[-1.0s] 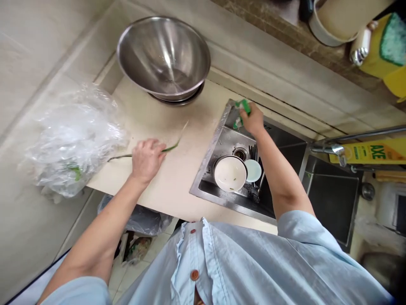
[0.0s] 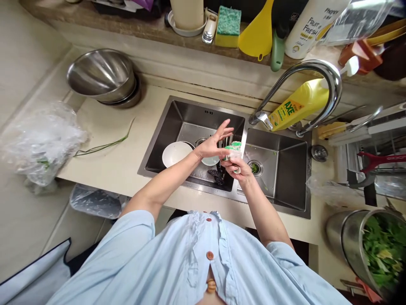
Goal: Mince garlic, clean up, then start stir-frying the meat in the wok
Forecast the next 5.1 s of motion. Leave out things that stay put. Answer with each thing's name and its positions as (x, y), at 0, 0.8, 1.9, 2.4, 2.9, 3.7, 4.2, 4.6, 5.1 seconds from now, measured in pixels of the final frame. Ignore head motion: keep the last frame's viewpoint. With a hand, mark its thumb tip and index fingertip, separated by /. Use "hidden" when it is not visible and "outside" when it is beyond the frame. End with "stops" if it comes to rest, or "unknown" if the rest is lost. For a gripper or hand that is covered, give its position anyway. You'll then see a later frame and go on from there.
green and white dishcloth: (233, 152) hidden hidden (228, 148) (227, 129) (181, 93) (149, 114) (186, 99) (138, 132)
green onion stalk: (113, 144) (113, 144) (113, 144) (113, 144) (113, 144) (110, 145) (89, 152) (72, 161) (46, 160)
left hand: (233, 156)/(237, 126) (235, 139)/(235, 140) (243, 133)/(238, 144) (226, 141)/(225, 143) (198, 133)/(198, 129) (118, 145)/(124, 142) (93, 157)/(101, 153) (75, 171)/(80, 164) (56, 169)/(63, 167)

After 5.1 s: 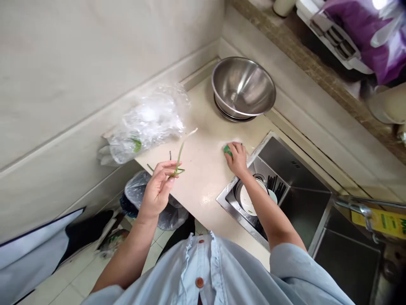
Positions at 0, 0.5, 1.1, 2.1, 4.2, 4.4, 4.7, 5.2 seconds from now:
green and white dishcloth: (228, 150) (196, 112) (224, 145) (190, 148) outside outside outside outside
green onion stalk: (177, 168) (117, 188) (125, 190) (95, 198) hidden (197, 165) stops
left hand: (174, 178)/(178, 176) (123, 198)/(126, 195) (134, 199)/(136, 195) (108, 214)/(107, 208) outside/(364, 295) outside/(369, 289) outside outside
right hand: (227, 152)/(226, 145) (193, 114)/(193, 106) (222, 151)/(223, 144) (178, 162)/(179, 152) outside unknown

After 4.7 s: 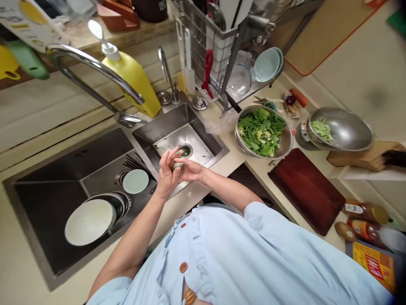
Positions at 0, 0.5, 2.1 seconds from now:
green and white dishcloth: (178, 163) (167, 166) (169, 157)
left hand: (176, 166)/(168, 152) (134, 161)/(175, 145) (144, 156)/(150, 160)
right hand: (172, 162)/(171, 163) (176, 169)/(163, 176) (172, 153)/(175, 151)

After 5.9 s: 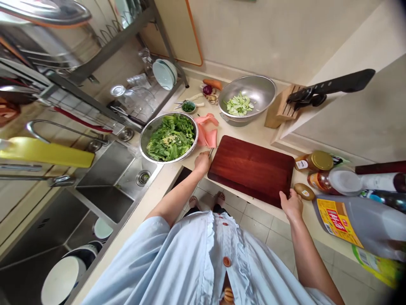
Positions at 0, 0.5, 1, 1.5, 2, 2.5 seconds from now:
dark red wooden cutting board: (251, 169) (249, 177) (248, 176) (230, 182) outside outside
left hand: (209, 159)/(210, 156) (212, 167)/(210, 171) (214, 172)/(205, 176) (155, 185)/(153, 190) unknown
right hand: (280, 192)/(288, 189) (281, 191)/(289, 191) (281, 190)/(282, 188) (268, 181)/(266, 166) outside outside

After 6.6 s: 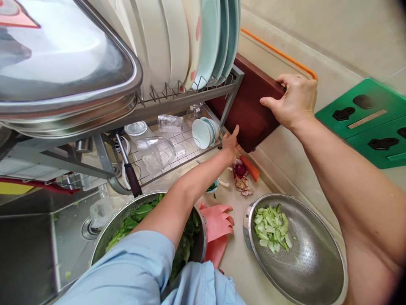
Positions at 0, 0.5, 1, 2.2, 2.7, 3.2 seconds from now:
dark red wooden cutting board: (247, 102) (242, 101) (246, 111) (245, 108) stops
steel colander with pale green vegetable slices: (297, 248) (297, 248) (297, 248) (297, 248) (308, 238) (308, 241)
right hand: (259, 101)/(271, 87) (248, 92)/(267, 77) (255, 92)/(269, 74) (303, 301)/outside (305, 287)/(305, 279) (302, 286)/(303, 280)

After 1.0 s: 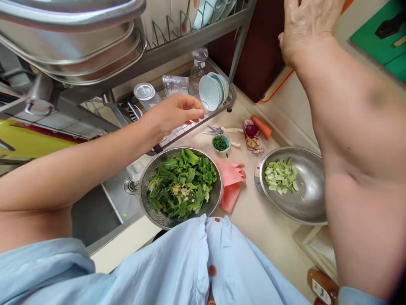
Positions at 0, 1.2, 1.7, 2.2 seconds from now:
steel colander with pale green vegetable slices: (296, 185) (296, 185) (315, 178) (314, 181)
left hand: (203, 117)/(200, 117) (165, 211)/(162, 201) unknown
right hand: (275, 8)/outside (303, 220)/(302, 224) (306, 212)/(307, 207) (304, 212)/(305, 208)

